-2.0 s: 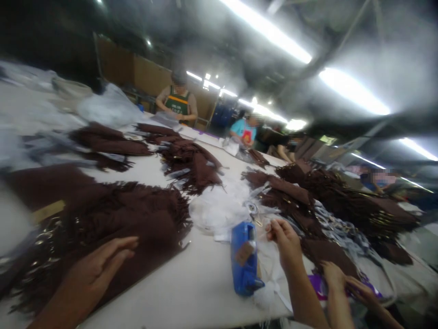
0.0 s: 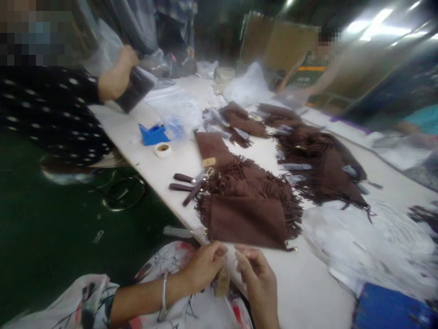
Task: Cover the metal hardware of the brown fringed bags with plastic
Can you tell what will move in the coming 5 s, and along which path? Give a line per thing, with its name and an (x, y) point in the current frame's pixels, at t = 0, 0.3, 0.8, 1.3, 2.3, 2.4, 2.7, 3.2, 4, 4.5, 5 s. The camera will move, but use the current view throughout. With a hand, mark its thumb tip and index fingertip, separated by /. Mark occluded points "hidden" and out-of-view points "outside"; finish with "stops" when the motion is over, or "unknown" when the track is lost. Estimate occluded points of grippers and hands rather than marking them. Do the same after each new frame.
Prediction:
tan hang tag with string: (223, 282) hidden hidden hidden hidden hidden hidden hidden hidden hidden (200, 263)
left hand: (228, 257)/(229, 257) (222, 272)/(217, 270) (204, 267)/(202, 272) (204, 233)/(202, 233) (195, 239)/(201, 232) (194, 240)/(200, 233) (193, 240)/(198, 237) (197, 239)/(197, 245) (191, 228)/(191, 235) (197, 222)/(199, 226) (200, 235)/(200, 236)
right hand: (240, 254)/(240, 259) (219, 268)/(220, 273) (212, 270)/(208, 275) (219, 237)/(215, 238) (208, 236)/(205, 238) (209, 237)/(204, 237) (206, 237)/(202, 237) (205, 237)/(201, 241) (208, 239)/(202, 239) (205, 236)/(199, 239) (205, 231)/(203, 237)

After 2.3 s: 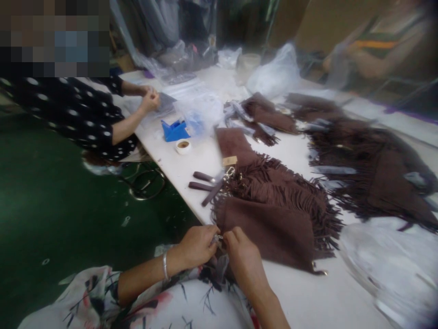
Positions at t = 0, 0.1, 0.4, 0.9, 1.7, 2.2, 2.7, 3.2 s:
left hand: (214, 244)/(220, 237) (214, 244)/(220, 238) (213, 244)/(217, 241) (217, 245)/(217, 251) (210, 232)/(211, 239) (218, 228)/(219, 231) (220, 240)/(219, 242) (218, 239)/(217, 241)

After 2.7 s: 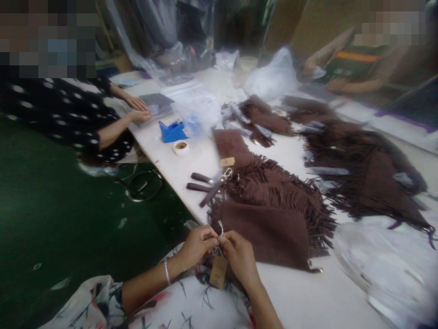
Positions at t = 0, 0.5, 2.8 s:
right hand: (224, 237)/(221, 244) (228, 239)/(224, 242) (218, 265)/(210, 275)

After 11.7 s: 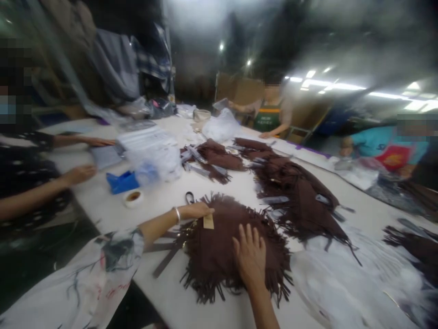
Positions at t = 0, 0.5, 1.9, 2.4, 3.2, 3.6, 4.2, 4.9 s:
brown fringed bag: (231, 243) (239, 250) (236, 253) stops
right hand: (235, 243)/(240, 227) (244, 251)/(245, 235) unknown

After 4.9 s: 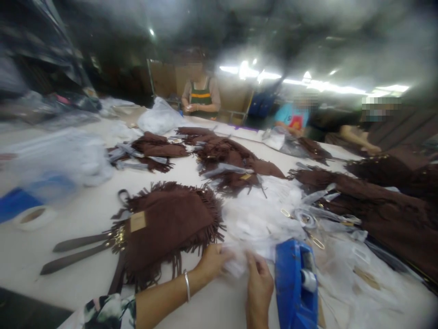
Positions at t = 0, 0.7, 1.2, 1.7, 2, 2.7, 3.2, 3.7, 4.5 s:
clear plastic sleeve: (236, 261) (86, 327) outside outside outside outside outside outside outside
left hand: (237, 252)/(234, 259) outside/(97, 294) outside outside outside outside outside outside outside

